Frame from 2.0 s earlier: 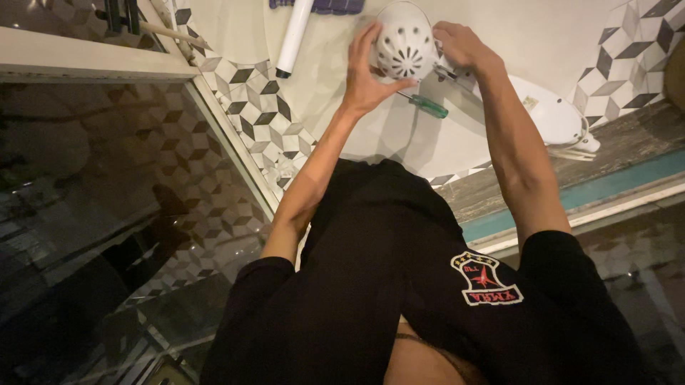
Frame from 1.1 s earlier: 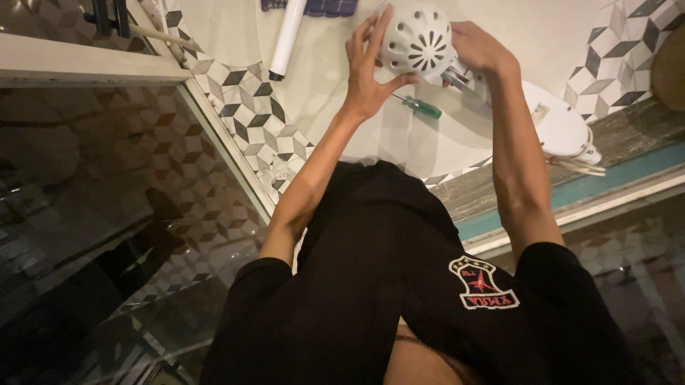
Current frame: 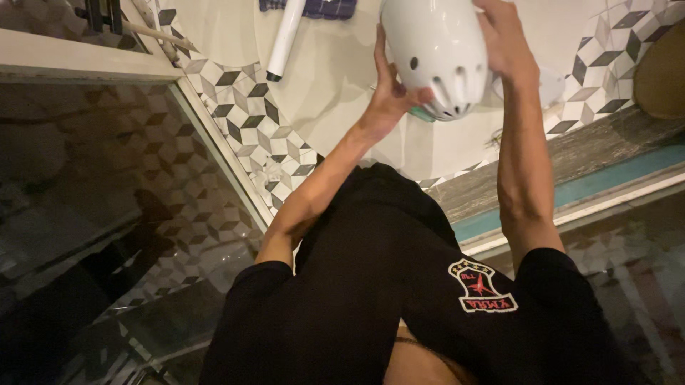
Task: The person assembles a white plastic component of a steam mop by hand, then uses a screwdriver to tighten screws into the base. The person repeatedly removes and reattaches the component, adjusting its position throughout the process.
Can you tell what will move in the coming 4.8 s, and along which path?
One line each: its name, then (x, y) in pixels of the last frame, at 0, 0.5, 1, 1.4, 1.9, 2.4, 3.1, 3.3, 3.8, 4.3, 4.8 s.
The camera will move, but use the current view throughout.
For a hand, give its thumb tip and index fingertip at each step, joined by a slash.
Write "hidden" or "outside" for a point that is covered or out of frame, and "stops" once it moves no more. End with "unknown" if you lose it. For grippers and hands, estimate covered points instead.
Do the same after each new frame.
white fan motor housing with attached control column: (444, 51) (497, 54) (505, 50) (449, 40) (425, 47) (411, 56) stops
left hand: (430, 96)/(379, 26) (497, 134)/(403, 13) (484, 124)/outside (442, 89)/(428, 6) (408, 95)/(403, 21) (389, 97)/(394, 30) (402, 95)/(377, 22) (405, 91)/(391, 27) (407, 84)/(389, 34) (405, 88)/(384, 32) (395, 81)/(381, 52)
right hand: (471, 12)/(462, 2) outside outside (495, 18)/outside (456, 41)/(459, 21) (440, 50)/(437, 33) (429, 75)/(435, 41) (424, 77)/(436, 47) (427, 66)/(430, 47) (424, 62)/(430, 43) (424, 59)/(427, 41)

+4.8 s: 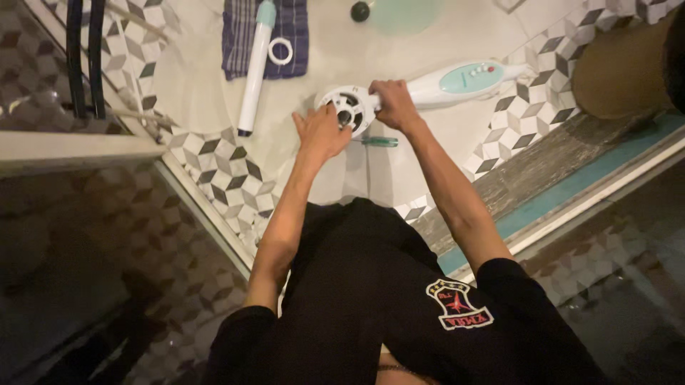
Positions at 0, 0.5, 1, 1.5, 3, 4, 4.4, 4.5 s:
white fan motor housing with attached control column: (362, 109) (357, 106) (351, 111) (346, 122) (349, 116) (355, 106) (360, 107) (362, 110)
left hand: (348, 132)/(332, 109) (350, 144)/(330, 112) (333, 131)/(328, 107) (330, 138)/(327, 116) (343, 122)/(328, 108) (358, 114)/(332, 96) (353, 125)/(336, 76) (351, 133)/(336, 75)
right hand: (373, 108)/(372, 94) (372, 106)/(366, 92) (366, 129)/(364, 90) (350, 133)/(368, 108) (368, 149)/(376, 111) (376, 136)/(384, 108) stops

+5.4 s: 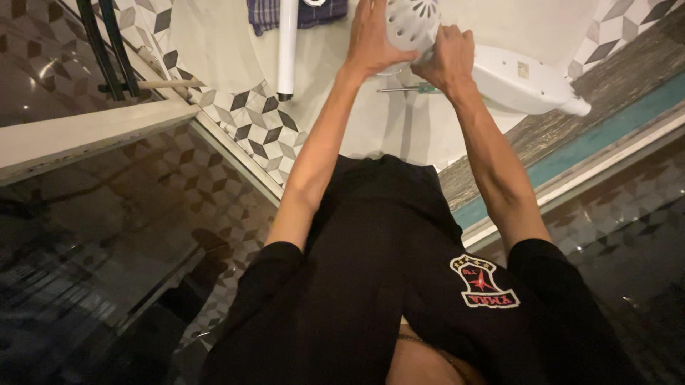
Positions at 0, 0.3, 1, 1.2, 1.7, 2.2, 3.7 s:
white fan motor housing with attached control column: (414, 29) (402, 29) (387, 31) (385, 30) (402, 21) (400, 14) (404, 42)
left hand: (415, 52)/outside (410, 42)/outside (390, 21)/outside (390, 13)/outside (400, 19)/outside (388, 4)/outside (365, 14)/(372, 7)
right hand: (416, 66)/(431, 36) (416, 67)/(432, 33) (409, 71)/(424, 28) (408, 71)/(425, 27) (414, 73)/(431, 21) (418, 69)/(422, 24) (402, 59)/(423, 16)

